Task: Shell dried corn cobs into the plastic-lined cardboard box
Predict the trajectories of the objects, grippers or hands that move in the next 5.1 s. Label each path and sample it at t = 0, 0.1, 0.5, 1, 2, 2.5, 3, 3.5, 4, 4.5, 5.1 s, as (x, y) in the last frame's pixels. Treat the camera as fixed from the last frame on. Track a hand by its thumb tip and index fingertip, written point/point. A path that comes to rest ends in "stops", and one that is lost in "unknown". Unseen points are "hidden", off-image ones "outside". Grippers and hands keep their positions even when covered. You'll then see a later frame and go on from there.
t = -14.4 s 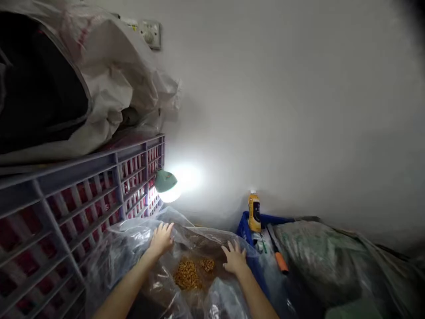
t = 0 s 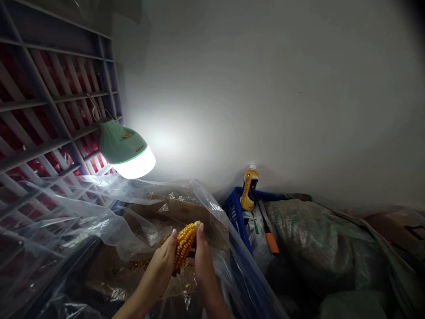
yellow dried corn cob: (185, 242) (183, 240) (194, 237) (200, 237) (195, 237) (188, 245) (183, 235) (184, 240) (180, 236) (179, 238) (178, 240)
right hand: (199, 225)/(185, 228) (190, 231)/(181, 230) (205, 227)/(193, 224) (209, 230)/(205, 220) (212, 225)/(197, 223) (207, 229)/(182, 237) (198, 237)/(191, 233) (194, 245)/(188, 244) (200, 238)/(191, 236) (193, 245)/(185, 241) (194, 243)/(186, 239)

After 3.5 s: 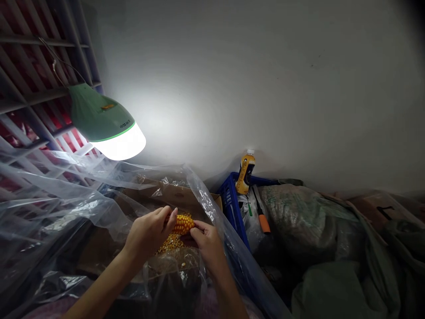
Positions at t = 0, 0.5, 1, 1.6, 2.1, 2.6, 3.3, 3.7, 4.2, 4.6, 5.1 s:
yellow dried corn cob: (179, 224) (175, 220) (173, 223) (173, 224) (171, 222) (172, 226) (167, 223) (168, 233) (169, 222) (171, 226) (171, 225)
left hand: (175, 213)/(168, 224) (172, 209)/(166, 219) (170, 211)/(167, 219) (171, 211)/(166, 218) (170, 210)/(164, 218) (172, 212)/(162, 221) (167, 209)/(160, 219) (171, 215)/(161, 227) (168, 210)/(160, 221) (168, 211)/(163, 225) (165, 210)/(165, 224)
right hand: (189, 229)/(184, 228) (196, 222)/(186, 220) (189, 228)/(180, 224) (190, 226)/(181, 223) (183, 230)/(178, 224) (180, 228)/(175, 228) (177, 226)/(172, 223) (170, 237)/(168, 238) (179, 219)/(167, 228) (180, 216)/(175, 234) (186, 214)/(173, 233)

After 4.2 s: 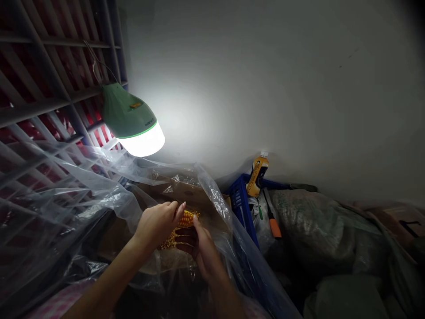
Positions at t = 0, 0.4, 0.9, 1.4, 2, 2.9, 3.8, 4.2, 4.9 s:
yellow dried corn cob: (185, 219) (186, 223) (187, 222) (189, 224) (200, 218) (203, 221) stops
left hand: (184, 207)/(175, 217) (184, 208)/(178, 221) (181, 207)/(180, 221) (191, 210)/(197, 231) (193, 209)/(195, 205) (192, 208)/(199, 214) (193, 212)/(200, 215) (192, 219)/(199, 212) (191, 216)/(200, 207)
right hand: (195, 217)/(183, 224) (196, 214)/(190, 231) (201, 213)/(189, 230) (194, 225)/(192, 208) (191, 226)/(197, 210) (198, 228)/(204, 208) (195, 229)/(201, 210) (193, 230)/(200, 209) (197, 231)/(202, 209)

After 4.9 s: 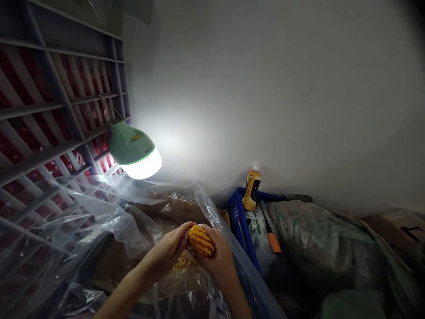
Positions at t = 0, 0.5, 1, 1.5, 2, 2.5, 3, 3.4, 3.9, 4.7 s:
left hand: (187, 235)/(197, 226) (186, 236)/(195, 229) (189, 240)/(197, 230) (190, 232)/(195, 235) (192, 235)/(194, 235) (192, 241)/(196, 233) (192, 243)/(196, 230) (184, 239)/(195, 232) (182, 238)/(194, 232) (184, 240)/(194, 236)

